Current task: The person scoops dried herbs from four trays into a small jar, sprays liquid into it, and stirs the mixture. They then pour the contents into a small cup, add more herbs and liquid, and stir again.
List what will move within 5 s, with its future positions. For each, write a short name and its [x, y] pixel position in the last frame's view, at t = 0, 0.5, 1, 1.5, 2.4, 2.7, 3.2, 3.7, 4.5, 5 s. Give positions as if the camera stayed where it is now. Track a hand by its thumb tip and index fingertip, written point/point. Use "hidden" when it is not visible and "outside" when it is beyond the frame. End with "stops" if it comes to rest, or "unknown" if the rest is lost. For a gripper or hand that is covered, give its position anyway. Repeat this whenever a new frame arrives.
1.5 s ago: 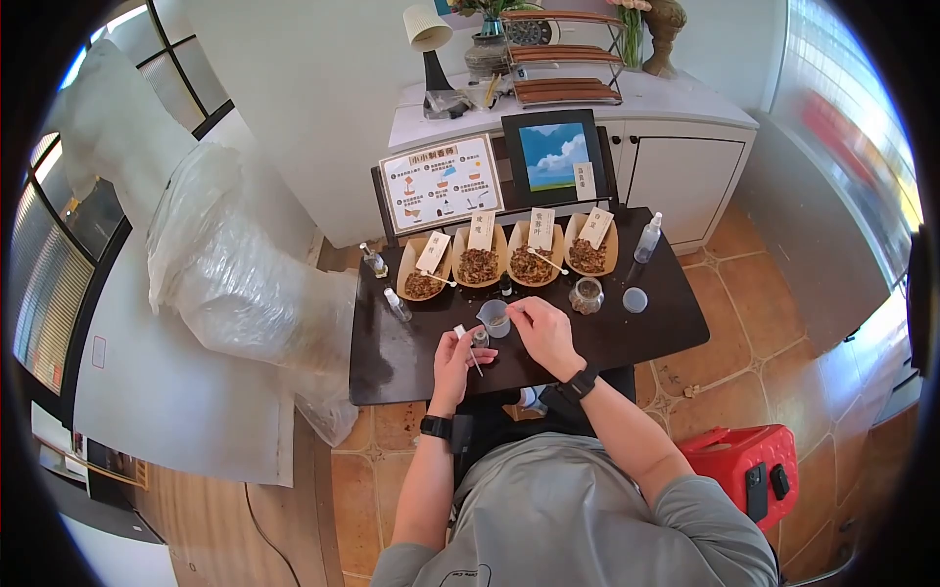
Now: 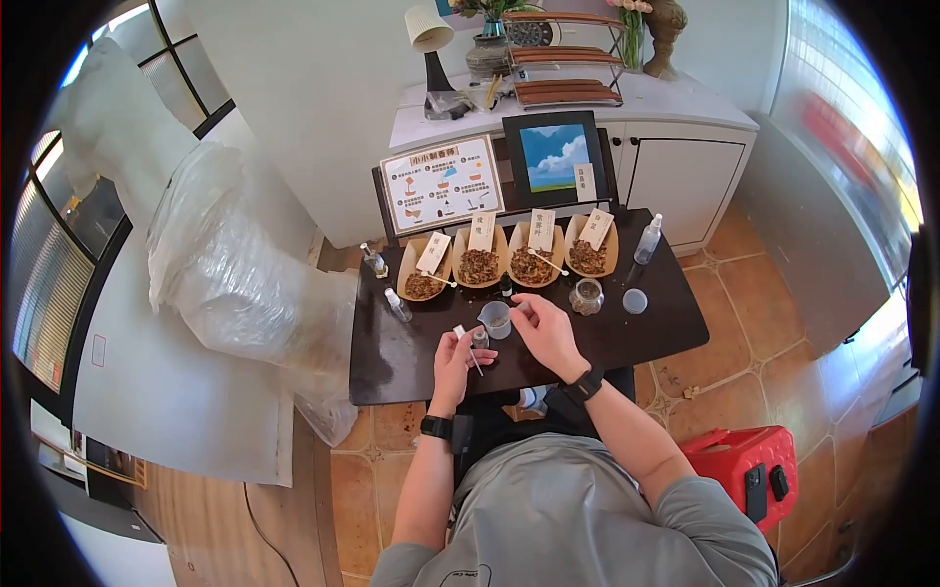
white spray pump with dip tube: [461, 333] [461, 335] [451, 334] [444, 312] [475, 327] [474, 328] [473, 327] [474, 328] [461, 325] [360, 308]
small clear spray bottle: [480, 339] [480, 339] [480, 339] [480, 339] [479, 340] [478, 341] [479, 341] [478, 341] [460, 341] [374, 326]
left hand: [463, 334]/[469, 335] [463, 335]/[470, 336] [451, 333]/[460, 331] [444, 312]/[446, 306] [479, 333]/[476, 323] [479, 334]/[476, 325] [479, 335]/[476, 325] [481, 334]/[476, 326] [469, 337]/[460, 324] [374, 313]/[366, 308]
right hand: [514, 313]/[516, 299] [533, 337]/[538, 309] [540, 339]/[542, 315] [545, 336]/[547, 316] [545, 336]/[545, 317] [567, 318]/[565, 305] [559, 347]/[560, 340] [554, 342]/[554, 342] [562, 330]/[561, 322] [560, 331]/[560, 324]

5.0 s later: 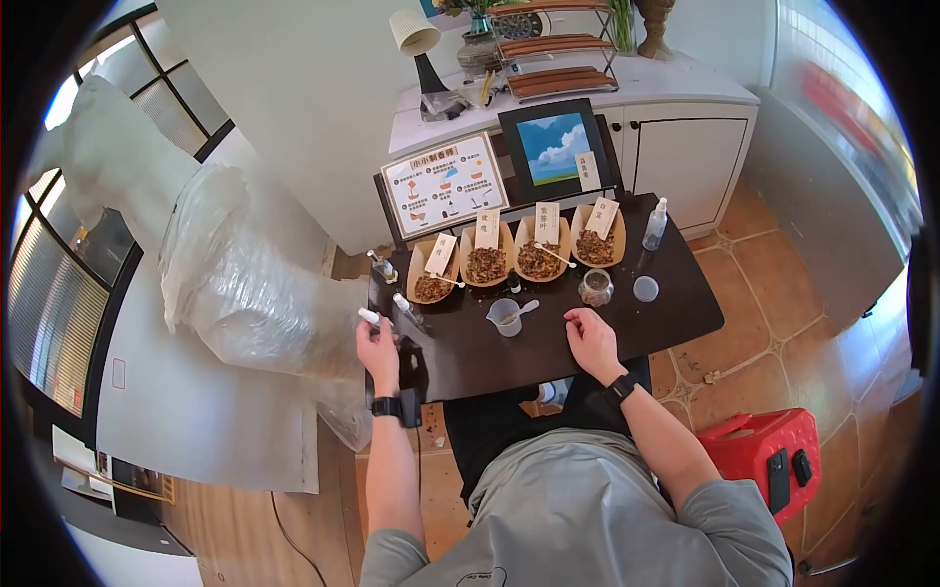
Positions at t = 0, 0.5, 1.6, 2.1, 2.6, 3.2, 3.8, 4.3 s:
white spray pump with dip tube: [369, 316] [377, 290] stops
small clear spray bottle: [385, 332] [390, 306] stops
round translucent jar lid: [645, 288] [645, 288] [645, 288] [645, 288] [645, 288] [644, 290] [596, 280] [598, 278]
left hand: [384, 318]/[377, 315] [389, 298]/[383, 292] [432, 354]/[427, 344] [444, 340]/[442, 333] stops
right hand: [571, 324]/[570, 317] [570, 326]/[569, 319] [572, 324]/[567, 320] [577, 321]/[572, 315] [648, 375]/[649, 376] [643, 292]/[649, 277] [593, 292]/[596, 275] [593, 300]/[601, 273]

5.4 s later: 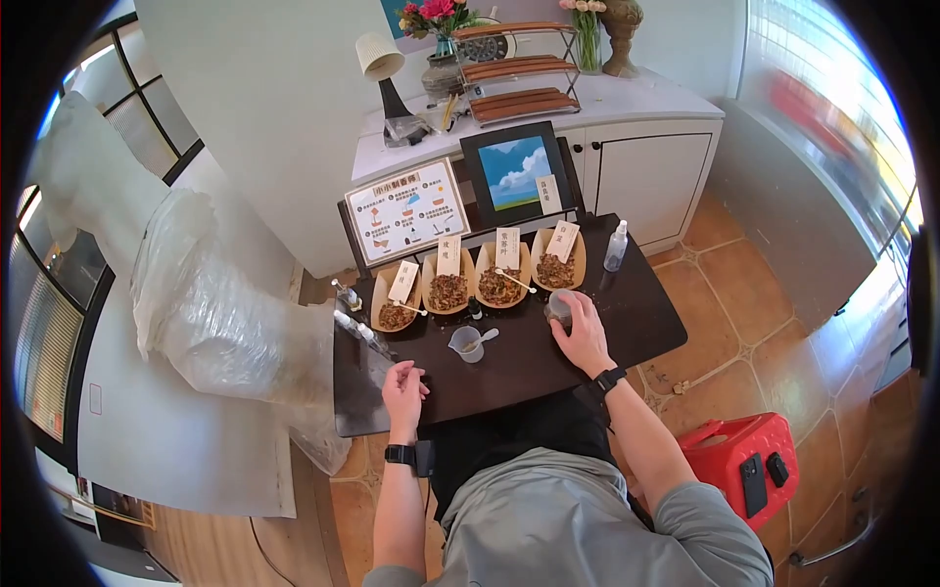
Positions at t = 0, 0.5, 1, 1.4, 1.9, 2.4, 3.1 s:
left hand: [414, 369]/[412, 362] [416, 369]/[414, 362] [416, 370]/[414, 363] [462, 361]/[440, 337] [473, 361]/[449, 335] stops
right hand: [556, 322]/[564, 296] [556, 321]/[564, 295] [559, 320]/[565, 293] [562, 319]/[570, 290] [560, 319]/[571, 286] [571, 314]/[584, 288] [506, 351]/[508, 320]

